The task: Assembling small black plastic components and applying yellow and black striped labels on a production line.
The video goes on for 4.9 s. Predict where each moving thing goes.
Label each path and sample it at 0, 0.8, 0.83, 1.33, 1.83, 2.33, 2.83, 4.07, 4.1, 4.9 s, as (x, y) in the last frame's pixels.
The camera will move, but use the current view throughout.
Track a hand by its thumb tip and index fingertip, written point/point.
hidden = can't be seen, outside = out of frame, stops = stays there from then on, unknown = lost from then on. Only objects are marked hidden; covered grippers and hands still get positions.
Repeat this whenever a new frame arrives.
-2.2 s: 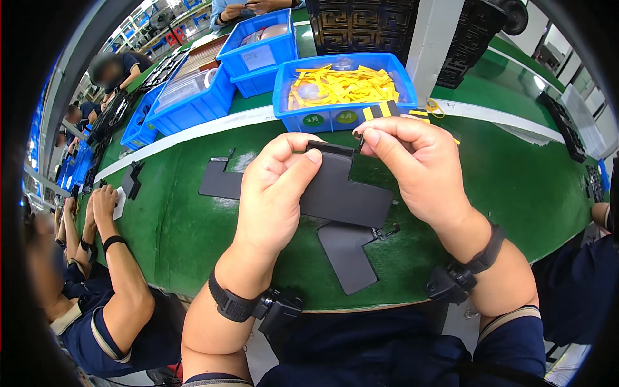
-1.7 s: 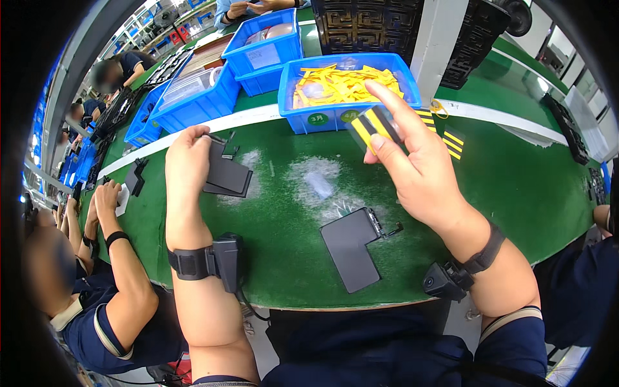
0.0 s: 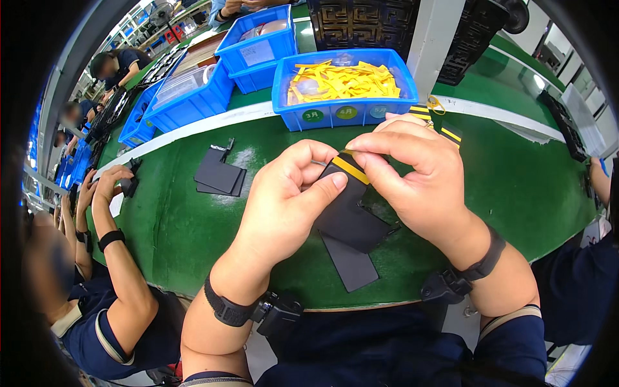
black L-shaped plastic plate: (348, 211) (344, 202) (344, 202) (349, 195) (344, 185) (332, 178) (338, 181) (342, 180) (340, 178) (220, 173)
short yellow and black label sheet: (354, 161) (332, 156) (334, 156) (340, 153) (351, 132) (348, 145) (383, 99) (370, 111) (370, 111) (354, 148)
left hand: (342, 177)/(341, 163) (326, 166)/(327, 146) (326, 167)/(327, 148) (331, 162)/(325, 131) (322, 155)/(325, 133) (324, 158)/(316, 138) (325, 154)/(324, 132) (322, 154)/(320, 134) (320, 152)/(319, 133) (312, 161)/(311, 153)
right hand: (365, 155)/(361, 147) (368, 155)/(373, 146) (371, 155)/(375, 146) (365, 160)/(363, 151) (370, 145)/(371, 134) (362, 148)/(369, 141) (378, 121)/(373, 105) (373, 126)/(363, 123) (373, 128)/(364, 122) (364, 142)/(364, 138)

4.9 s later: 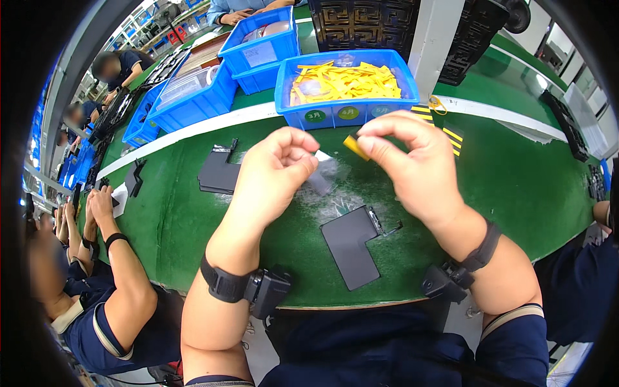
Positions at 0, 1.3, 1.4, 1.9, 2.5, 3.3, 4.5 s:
black L-shaped plastic plate: (351, 246) (353, 203) (353, 203) (351, 204) (348, 191) (353, 195) (351, 185)
short yellow and black label sheet: (356, 147) (350, 156) (349, 156) (348, 157) (341, 147) (338, 158) hidden
left hand: (315, 160)/(314, 152) (337, 177)/(338, 158) (337, 177)/(337, 158) (336, 176)/(337, 153) (333, 166)/(329, 146) (347, 173)/(338, 132) (329, 159)/(328, 135)
right hand: (365, 142)/(366, 138) (363, 153)/(363, 146) (360, 154)/(361, 147) (360, 156)/(359, 146) (365, 157)/(371, 150) (355, 167)/(355, 160) (367, 139)/(369, 138)

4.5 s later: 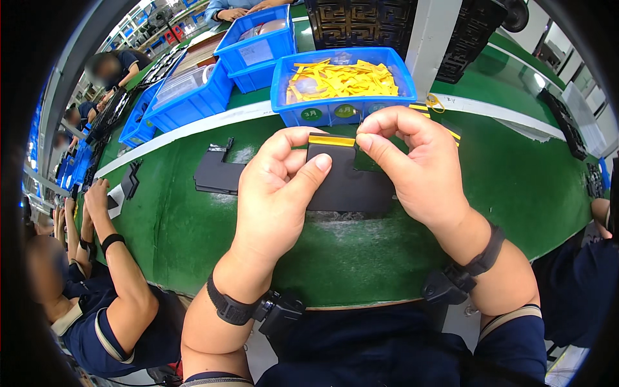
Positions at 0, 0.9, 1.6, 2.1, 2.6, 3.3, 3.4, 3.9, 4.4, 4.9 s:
black L-shaped plastic plate: (346, 184) (336, 179) (344, 186) (213, 168) hidden hidden hidden hidden hidden (216, 170)
stack of black plastic plates: hidden hidden hidden hidden hidden (593, 183) (593, 183) (592, 191) (582, 176) (483, 219)
left hand: (324, 157)/(323, 133) (318, 152)/(317, 134) (322, 153)/(323, 134) (198, 136)/(199, 128) (256, 146)/(253, 133) (409, 291)/(431, 269) (401, 292)/(420, 271) (386, 310)/(395, 289) (415, 299)/(431, 268) (385, 256)/(401, 198)
right hand: (363, 138)/(366, 137) (386, 101)/(390, 77) (369, 125)/(362, 123) (365, 131)/(359, 122) (474, 112)/(471, 109) (569, 164)/(568, 165) (572, 164)/(571, 165) (588, 179)/(592, 182) (580, 181)/(579, 179) (483, 250)/(482, 231)

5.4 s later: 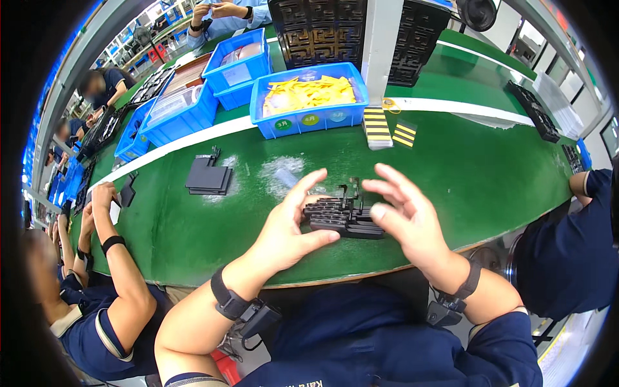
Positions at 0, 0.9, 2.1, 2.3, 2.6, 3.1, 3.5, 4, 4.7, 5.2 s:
stack of black plastic plates: (343, 217) (317, 225) stops
black L-shaped plastic plate: hidden (315, 222) (315, 222) (315, 222) (315, 222) (314, 190) (315, 185) (320, 188) (294, 168) (307, 166)
long yellow and black label sheet: (377, 127) (384, 122) (326, 126) (342, 103) (342, 107) (340, 131) (334, 140) (350, 143) (327, 183) (352, 116)
left hand: (339, 238)/(330, 180) (310, 189)/(296, 168) (292, 148)/(294, 142) (279, 165)/(278, 158) (332, 241)/(320, 173) (307, 167)/(307, 153) (305, 162)/(307, 149) (310, 169)/(308, 150) (293, 156)/(292, 136) (294, 151)/(295, 132)
right hand: (376, 208)/(378, 168) (386, 121)/(398, 124) (322, 131)/(325, 138) (337, 114)/(338, 120) (334, 122)/(335, 121) (329, 144)/(327, 126) (330, 145)/(325, 134) (323, 153)/(323, 142) (326, 159)/(318, 148) (335, 133)/(335, 120)

